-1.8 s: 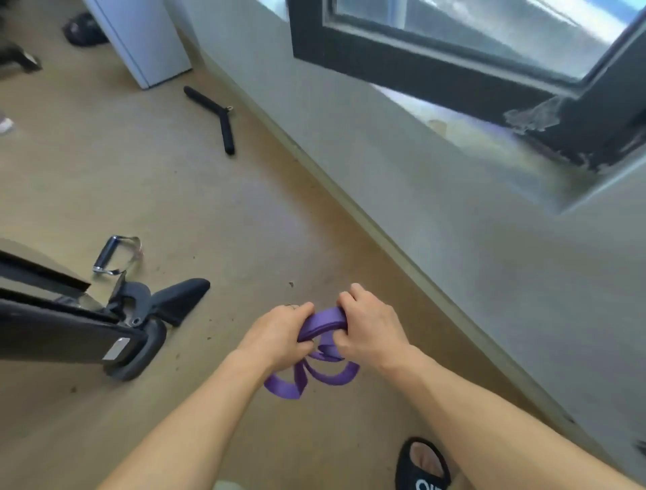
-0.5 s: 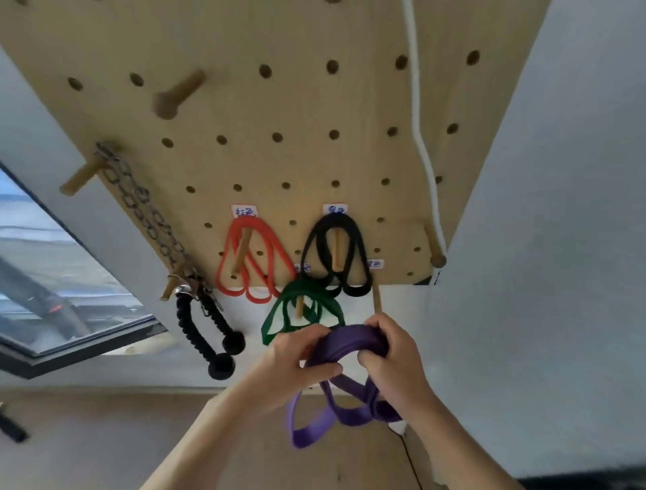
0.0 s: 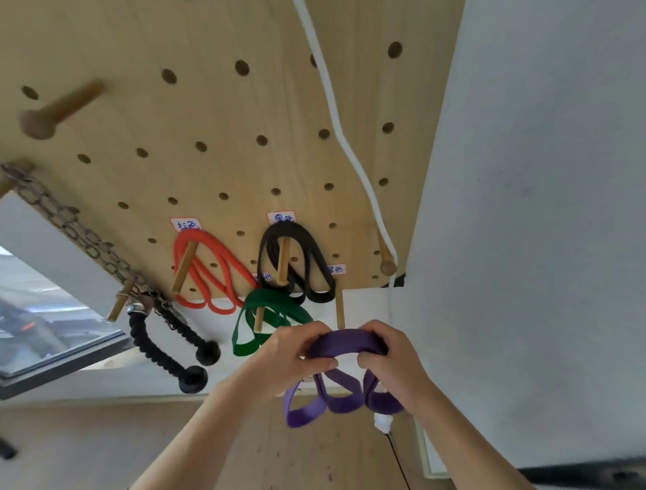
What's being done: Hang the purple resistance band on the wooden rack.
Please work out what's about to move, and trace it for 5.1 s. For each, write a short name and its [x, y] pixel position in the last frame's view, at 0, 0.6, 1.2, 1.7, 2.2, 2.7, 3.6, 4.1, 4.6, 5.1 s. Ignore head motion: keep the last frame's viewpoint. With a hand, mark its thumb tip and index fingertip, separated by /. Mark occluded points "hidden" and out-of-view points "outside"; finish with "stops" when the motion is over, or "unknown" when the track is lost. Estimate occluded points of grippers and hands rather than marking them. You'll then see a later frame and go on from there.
purple resistance band: [344, 361] [336, 326] [339, 313] [339, 315] [338, 312] [340, 302] [340, 300] [338, 300] [344, 305] [341, 307]
left hand: [333, 363]/[334, 347] [330, 329]/[331, 313] [330, 320]/[330, 302] [329, 318]/[327, 301] [327, 316]/[328, 301] [330, 305]/[329, 291] [332, 298]/[330, 287] [328, 299]/[323, 291] [301, 329]/[305, 312] [288, 336]/[295, 319]
right hand: [355, 357]/[351, 341] [350, 326]/[348, 315] [350, 321]/[345, 308] [347, 320]/[346, 292] [345, 315]/[345, 298] [351, 306]/[346, 289] [353, 298]/[344, 283] [349, 301]/[342, 283] [341, 348]/[345, 331] [299, 334]/[329, 307]

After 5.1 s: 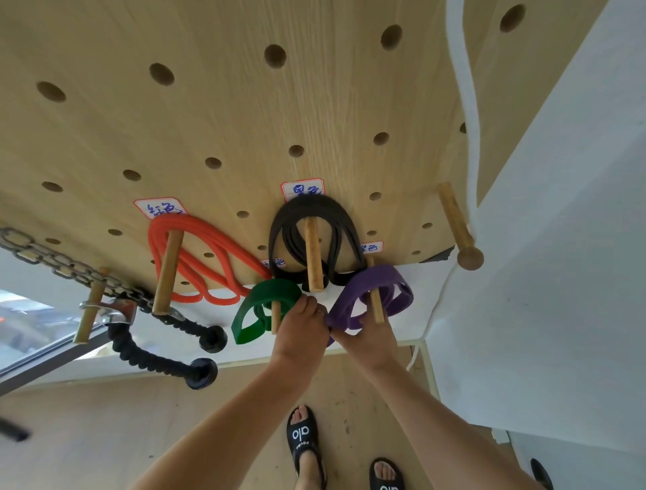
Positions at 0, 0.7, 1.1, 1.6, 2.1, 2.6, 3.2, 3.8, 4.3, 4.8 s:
left hand: [311, 330]/[316, 307] [306, 329]/[309, 307] [316, 315]/[324, 300] [314, 304]/[324, 292] [339, 308]/[326, 312] [352, 291]/[335, 292] [355, 285]/[345, 276] [357, 286]/[346, 275] [362, 289]/[354, 271] [364, 285]/[356, 271]
right hand: [325, 329]/[356, 290] [355, 309]/[361, 300] [338, 311]/[350, 298] [333, 308]/[349, 295] [347, 314]/[357, 306] [402, 297]/[398, 282] [386, 286]/[377, 264] stops

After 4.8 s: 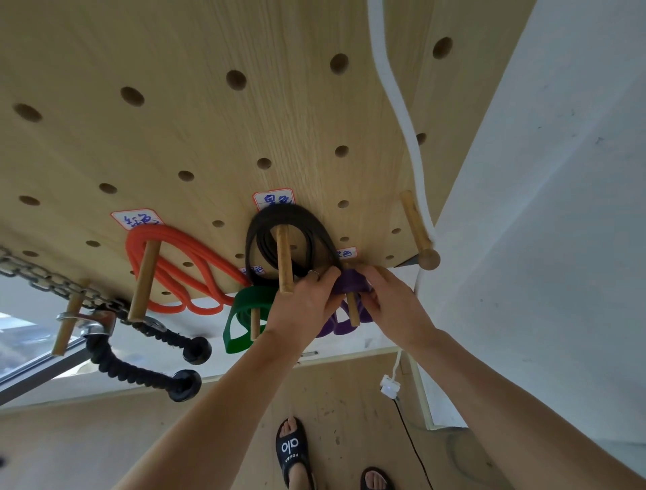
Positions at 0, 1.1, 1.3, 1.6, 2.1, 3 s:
left hand: [340, 289]/[332, 276] [305, 322]/[308, 337] [301, 319]/[310, 337] [308, 323]/[312, 338] [303, 320]/[311, 335] [302, 321]/[311, 331]
right hand: [359, 289]/[353, 268] [329, 334]/[324, 331] [322, 332]/[315, 340] [323, 322]/[316, 328] [323, 313]/[322, 322] [320, 318]/[321, 324]

